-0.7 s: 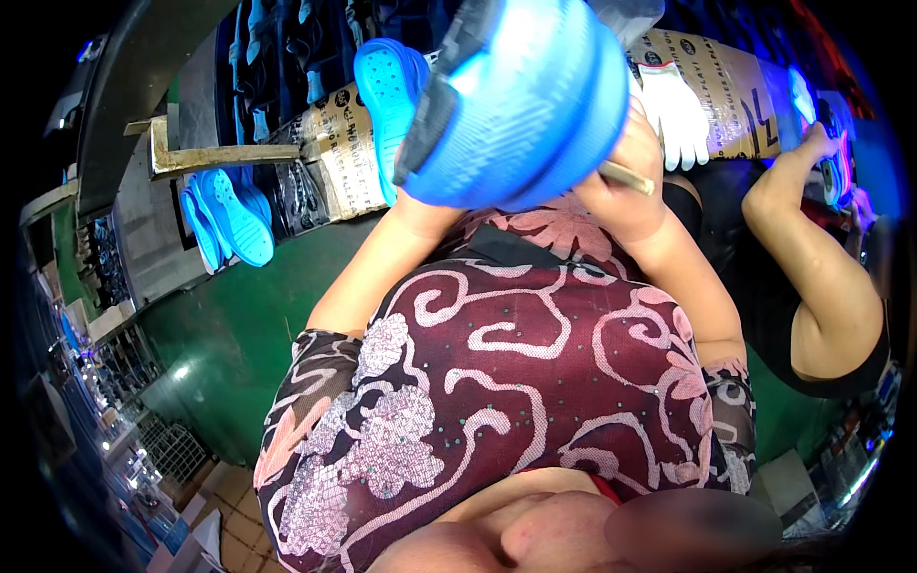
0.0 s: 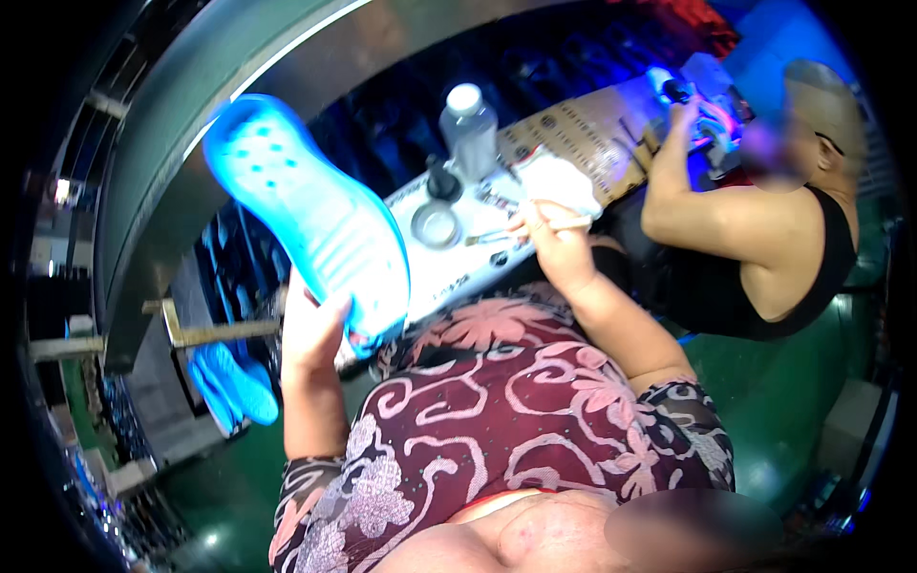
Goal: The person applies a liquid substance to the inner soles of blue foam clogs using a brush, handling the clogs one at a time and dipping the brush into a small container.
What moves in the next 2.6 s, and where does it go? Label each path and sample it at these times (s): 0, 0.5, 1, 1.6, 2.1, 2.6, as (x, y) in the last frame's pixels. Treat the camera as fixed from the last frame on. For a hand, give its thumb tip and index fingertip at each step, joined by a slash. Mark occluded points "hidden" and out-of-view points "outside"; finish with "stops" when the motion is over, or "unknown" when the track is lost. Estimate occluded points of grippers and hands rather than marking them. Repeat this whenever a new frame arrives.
blue foam clog sole: (315, 222) outside hidden hidden hidden hidden
wooden-handled brush: (524, 229) (545, 244) (506, 245) (483, 242) (476, 237) (469, 244)
stack of blue foam clog soles: (242, 382) (242, 382) (242, 382) (231, 374) (227, 388) (293, 383)
left hand: (355, 292)/(337, 234) outside (276, 317)/(276, 307) (244, 399)/(253, 390) (263, 409)/(262, 405) (320, 422)/(320, 404)
right hand: (525, 210)/(514, 227) (550, 222)/(534, 240) (505, 224)/(492, 242) (484, 216)/(477, 235) (478, 209)/(472, 229) (468, 217)/(463, 236)

